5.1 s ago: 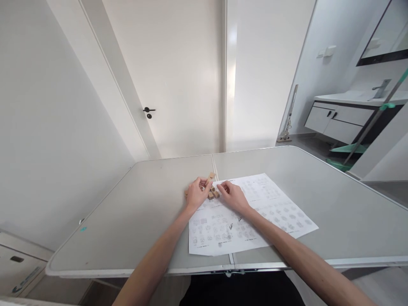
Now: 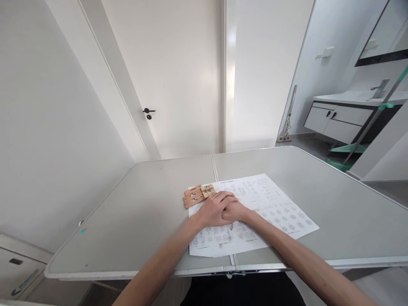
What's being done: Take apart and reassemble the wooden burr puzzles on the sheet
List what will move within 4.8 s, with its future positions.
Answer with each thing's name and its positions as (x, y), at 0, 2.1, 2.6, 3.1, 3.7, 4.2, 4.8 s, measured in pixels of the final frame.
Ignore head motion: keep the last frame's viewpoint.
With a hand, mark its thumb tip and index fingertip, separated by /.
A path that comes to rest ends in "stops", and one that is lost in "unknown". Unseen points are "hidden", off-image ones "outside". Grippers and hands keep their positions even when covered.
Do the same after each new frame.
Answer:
left hand: (233, 219)/(241, 201) (233, 219)/(241, 201) (210, 206)/(209, 186) (195, 199)/(192, 191) (193, 200)/(190, 194) (191, 201)/(188, 196) (190, 202)/(187, 197)

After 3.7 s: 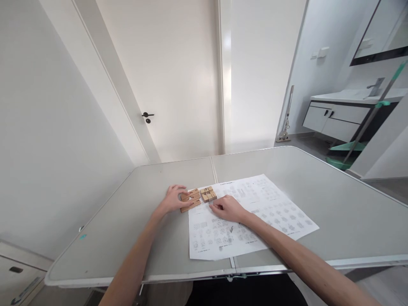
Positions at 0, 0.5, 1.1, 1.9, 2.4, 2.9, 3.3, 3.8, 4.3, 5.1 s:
left hand: (193, 203)/(190, 196) (191, 204)/(188, 199) (190, 205)/(187, 200) (190, 206)/(187, 201) (191, 205)/(189, 198) (191, 206)/(191, 205) (191, 206)/(191, 207) (189, 208)/(190, 207) (189, 208)/(189, 207) (193, 201)/(195, 198)

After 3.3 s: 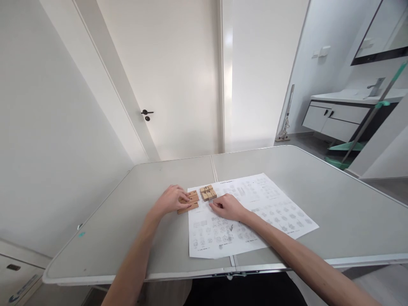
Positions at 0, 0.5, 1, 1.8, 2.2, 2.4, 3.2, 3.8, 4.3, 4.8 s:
flat brown wooden cross puzzle pieces: (191, 201) (191, 202) (191, 203) (194, 196) (198, 194) (205, 197) (220, 194) (220, 188) (218, 187) (215, 184)
left hand: (190, 205)/(191, 205) (188, 206)/(189, 206) (188, 206)/(189, 206) (193, 199)/(195, 197) (197, 192)/(203, 190) (205, 197)/(209, 195) (207, 192)/(209, 197) (208, 193)/(208, 200) stops
right hand: (212, 204)/(223, 209) (211, 205)/(223, 209) (212, 205)/(223, 209) (210, 207)/(218, 210) (208, 205)/(205, 192) (208, 207)/(206, 186) (216, 187)/(210, 194) (224, 177)/(221, 187) (223, 179)/(221, 185) (221, 179)/(221, 183)

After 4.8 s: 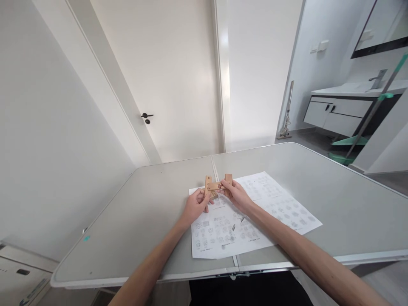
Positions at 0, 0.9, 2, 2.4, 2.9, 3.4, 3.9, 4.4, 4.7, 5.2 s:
flat brown wooden cross puzzle pieces: (215, 184) (217, 183) (214, 186) (214, 185) (214, 185) (214, 183) (213, 191) (213, 192) (214, 194) (215, 196)
left hand: (210, 194)/(207, 199) (211, 191)/(208, 194) (210, 191)/(206, 194) (209, 191)/(207, 194) (210, 191)/(207, 195) (209, 191)/(205, 188) (208, 188)/(212, 184) (206, 185)/(210, 191) stops
right hand: (221, 180)/(222, 183) (221, 182)/(222, 183) (216, 185)/(225, 193) (217, 185)/(225, 192) (216, 186)/(225, 193) (219, 182)/(225, 190) (217, 189)/(222, 194) (222, 180)/(220, 189) (225, 177)/(219, 186) (222, 181)/(221, 185)

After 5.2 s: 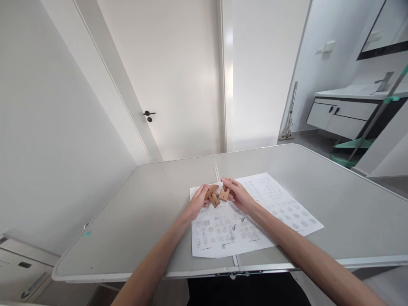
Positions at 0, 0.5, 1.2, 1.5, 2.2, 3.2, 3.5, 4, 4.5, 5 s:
flat brown wooden cross puzzle pieces: (216, 195) (214, 196) (214, 196) (214, 196) (212, 196) (213, 196) (212, 195) (212, 196) (210, 194) (232, 177)
right hand: (223, 180)/(223, 184) (222, 182)/(221, 187) (219, 186)/(215, 190) (219, 185)/(216, 192) (218, 190)/(215, 190) (217, 190)/(218, 192) (216, 191)/(216, 193) (217, 192)/(215, 193) (217, 190)/(218, 194) (235, 176)/(238, 179)

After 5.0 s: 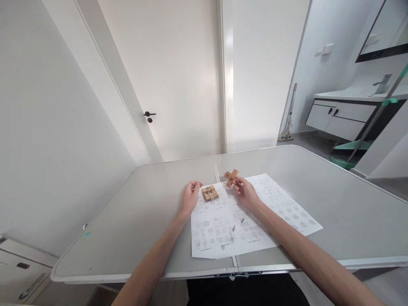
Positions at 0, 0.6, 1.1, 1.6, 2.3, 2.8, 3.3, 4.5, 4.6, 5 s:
flat brown wooden cross puzzle pieces: (232, 178) (256, 173) stops
left hand: (200, 182)/(201, 185) (210, 192)/(207, 189) (215, 200)/(210, 188) (215, 200)/(211, 188) (214, 200)/(211, 189) (215, 200)/(212, 189) (216, 201)/(213, 190) (217, 202)/(213, 192) (217, 202)/(213, 191) (212, 191)/(208, 185)
right hand: (234, 177)/(238, 180) (258, 168)/(258, 173) (230, 182)/(229, 180) (223, 193)/(220, 192) (222, 195)/(219, 195) (220, 195)/(218, 194) (219, 200)/(212, 190) (221, 197)/(217, 193) (222, 197)/(219, 192) (222, 191)/(223, 191)

